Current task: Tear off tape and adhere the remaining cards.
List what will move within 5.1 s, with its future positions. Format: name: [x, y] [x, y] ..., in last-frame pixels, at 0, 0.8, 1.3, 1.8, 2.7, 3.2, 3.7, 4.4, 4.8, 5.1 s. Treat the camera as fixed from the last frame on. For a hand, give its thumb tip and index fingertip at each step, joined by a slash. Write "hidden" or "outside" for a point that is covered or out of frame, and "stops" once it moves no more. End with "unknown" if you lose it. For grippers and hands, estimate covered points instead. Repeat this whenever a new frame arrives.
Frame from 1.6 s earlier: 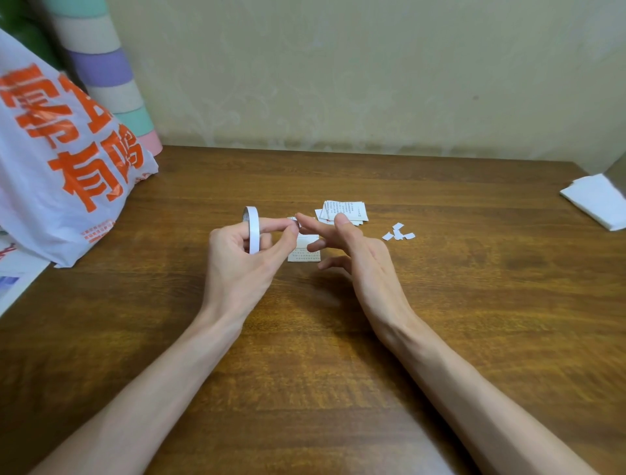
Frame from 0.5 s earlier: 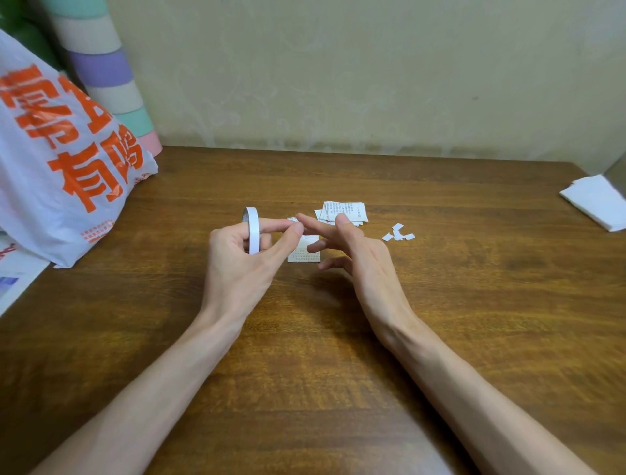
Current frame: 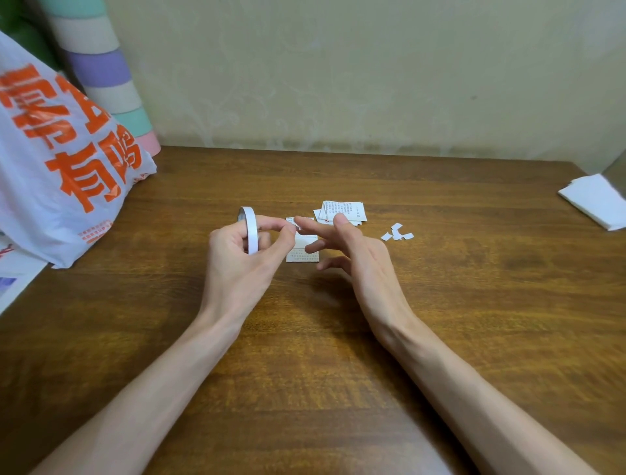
white tape roll: [248, 230] [251, 230] [264, 236] [275, 239] [267, 236] [238, 230] [237, 230] [242, 230] [240, 230] [247, 232]
printed paper card: [303, 241] [303, 241] [303, 241] [303, 241] [303, 241] [303, 241] [297, 240] [302, 238] [303, 239] [310, 257]
small white tape backing piece: [295, 226] [297, 231] [312, 237] hidden hidden hidden hidden hidden hidden hidden
left hand: [292, 222]/[296, 230] [297, 232]/[297, 240] [308, 238]/[307, 247] [318, 238]/[323, 243] [307, 238]/[314, 233] [272, 226]/[285, 240] [272, 225]/[285, 223] [276, 228]/[289, 231] [280, 226]/[288, 225] [297, 220]/[295, 238]
right hand: [340, 216]/[300, 222] [343, 215]/[302, 229] [317, 242]/[323, 207] [401, 223]/[390, 207] [345, 246]/[332, 224] [305, 249]/[307, 208] [308, 240]/[306, 212] [308, 237]/[306, 207] [303, 240]/[305, 197] [311, 260]/[311, 208]

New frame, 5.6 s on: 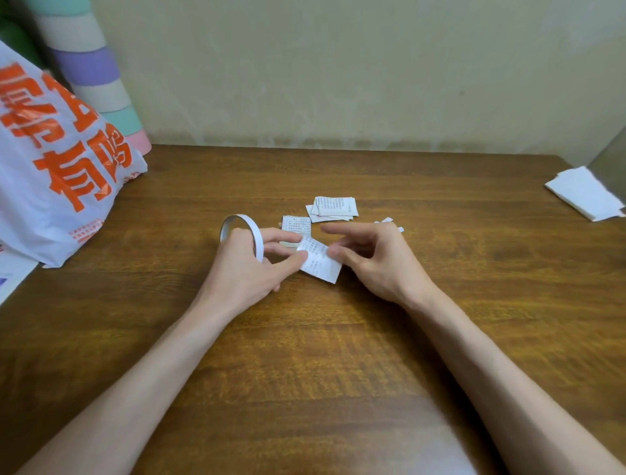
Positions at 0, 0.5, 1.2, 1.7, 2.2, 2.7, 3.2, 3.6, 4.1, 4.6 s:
printed paper card: [319, 260] [318, 270] stops
left hand: [304, 248]/[300, 237] [290, 249]/[286, 239] [309, 238]/[307, 224] [302, 230]/[299, 223] [295, 226]/[294, 223] [298, 226]/[296, 227] [295, 227]/[293, 232] [292, 230]/[291, 232] [294, 223]/[294, 223] [300, 228]/[301, 223]
right hand: [331, 248]/[322, 226] [320, 261]/[316, 224] [324, 249]/[310, 230] [324, 260]/[299, 225] [321, 260]/[298, 227] [322, 259]/[300, 231] [322, 261]/[299, 232] [322, 262]/[298, 229] [323, 242]/[318, 211] [319, 230]/[316, 228]

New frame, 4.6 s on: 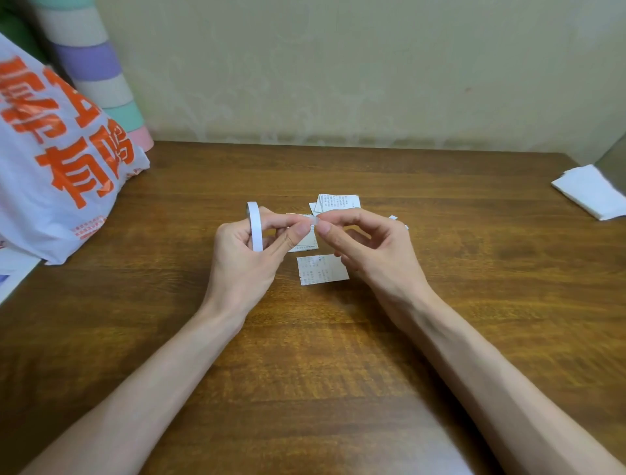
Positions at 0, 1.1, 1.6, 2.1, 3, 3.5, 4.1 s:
white tape roll: [254, 226] [257, 236] stops
left hand: [304, 225]/[305, 220] [315, 267]/[310, 230] [321, 274]/[313, 239] [320, 258]/[313, 236] [318, 262]/[306, 236] stops
right hand: [324, 227]/[321, 226] [333, 230]/[329, 259] [333, 225]/[324, 265] [340, 215]/[323, 267] [342, 241]/[345, 260] [329, 259]/[324, 257] [319, 265]/[323, 268]

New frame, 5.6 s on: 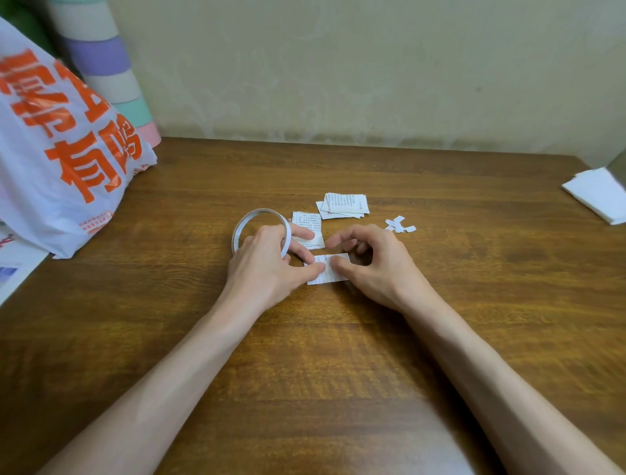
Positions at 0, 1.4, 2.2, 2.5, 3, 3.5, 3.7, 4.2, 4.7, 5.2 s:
white tape roll: [262, 234] [261, 235] [261, 235] [261, 235] [257, 238] [240, 231] [233, 226] [236, 225] [253, 225] [263, 233]
printed paper card: [328, 268] [329, 270] [330, 271] [329, 270] [327, 275] [327, 285] stops
printed paper card: [309, 227] [309, 227] [309, 227] [309, 227] [309, 227] [306, 228] [305, 229] [296, 231] [320, 237] [327, 251]
left hand: [326, 260]/[314, 236] [321, 271]/[313, 227] [321, 271]/[312, 227] [321, 272]/[313, 226] [318, 279]/[310, 232] [299, 247]/[292, 225] [289, 237]/[284, 221] [292, 217]/[281, 206] [304, 229]/[300, 230] [310, 242]/[303, 244]
right hand: [335, 258]/[329, 247] [341, 235]/[326, 259] [345, 225]/[319, 255] [353, 222]/[325, 261] [345, 236]/[338, 232] [311, 226]/[312, 213] [305, 230]/[310, 218] [300, 236]/[295, 223] [329, 225]/[326, 235] [337, 237]/[337, 244]

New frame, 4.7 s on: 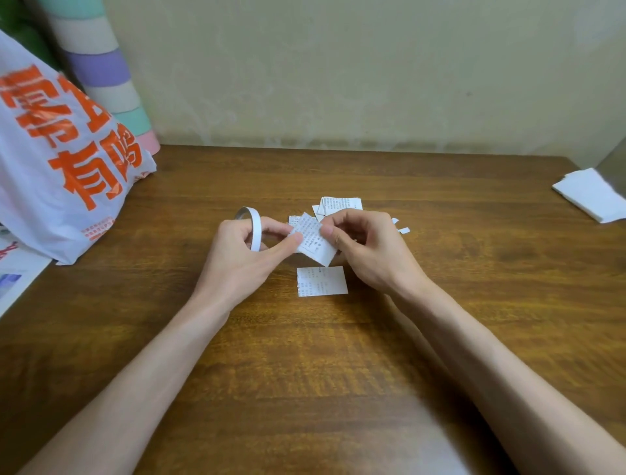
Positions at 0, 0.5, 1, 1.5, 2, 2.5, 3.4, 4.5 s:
white tape roll: [250, 229] [261, 236] [252, 235] [250, 236] [251, 237] [252, 241] [258, 244] [261, 248]
printed paper card: [315, 240] [322, 253] [321, 268] [323, 271] [322, 277] stops
left hand: [300, 232]/[296, 233] [306, 245]/[299, 247] [292, 247]/[298, 232] [291, 254]/[296, 236] [294, 257]/[298, 237] [297, 270]/[300, 248] [313, 279]/[307, 254] [309, 277]/[308, 260]
right hand: [324, 228]/[322, 238] [333, 239]/[333, 246] [329, 250]/[327, 256] [328, 250]/[331, 258] [328, 257]/[333, 263] [326, 261]/[330, 267] [324, 262]/[327, 267] [334, 270]/[327, 255]

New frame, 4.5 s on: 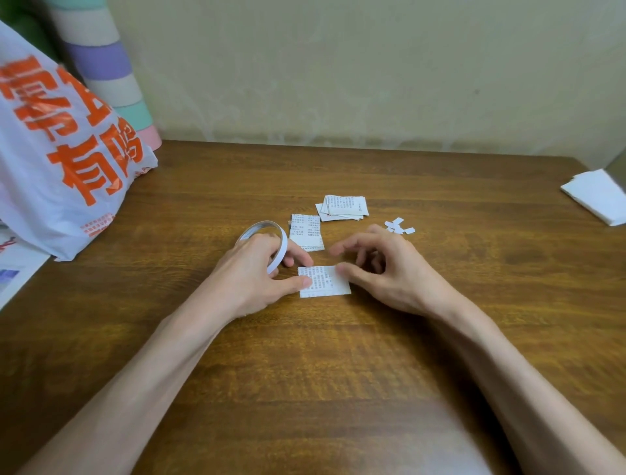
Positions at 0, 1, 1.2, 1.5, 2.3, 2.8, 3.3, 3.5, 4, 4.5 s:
white tape roll: [263, 247] [252, 240] [259, 233] [266, 235] [270, 235] [274, 240] [269, 235] [267, 234] [268, 235] [272, 238]
printed paper card: [325, 280] [315, 255] [317, 255] [323, 246] [320, 243] [322, 250] [323, 246] [321, 242] [319, 236] [324, 246]
left hand: [312, 277]/[311, 260] [313, 256]/[301, 250] [310, 248]/[304, 239] [316, 241]/[315, 241] [315, 239]/[317, 234] [321, 243]/[318, 241] [312, 235]/[313, 239] [310, 232]/[312, 235] [309, 235]/[311, 239] [315, 239]/[320, 238]
right hand: [338, 271]/[331, 254] [322, 260]/[326, 251] [317, 255]/[323, 227] [325, 244]/[325, 249] [325, 243]/[330, 255] [329, 239]/[327, 243] [328, 240]/[336, 255] [326, 243]/[324, 247] [325, 243]/[323, 243] [331, 243]/[328, 250]

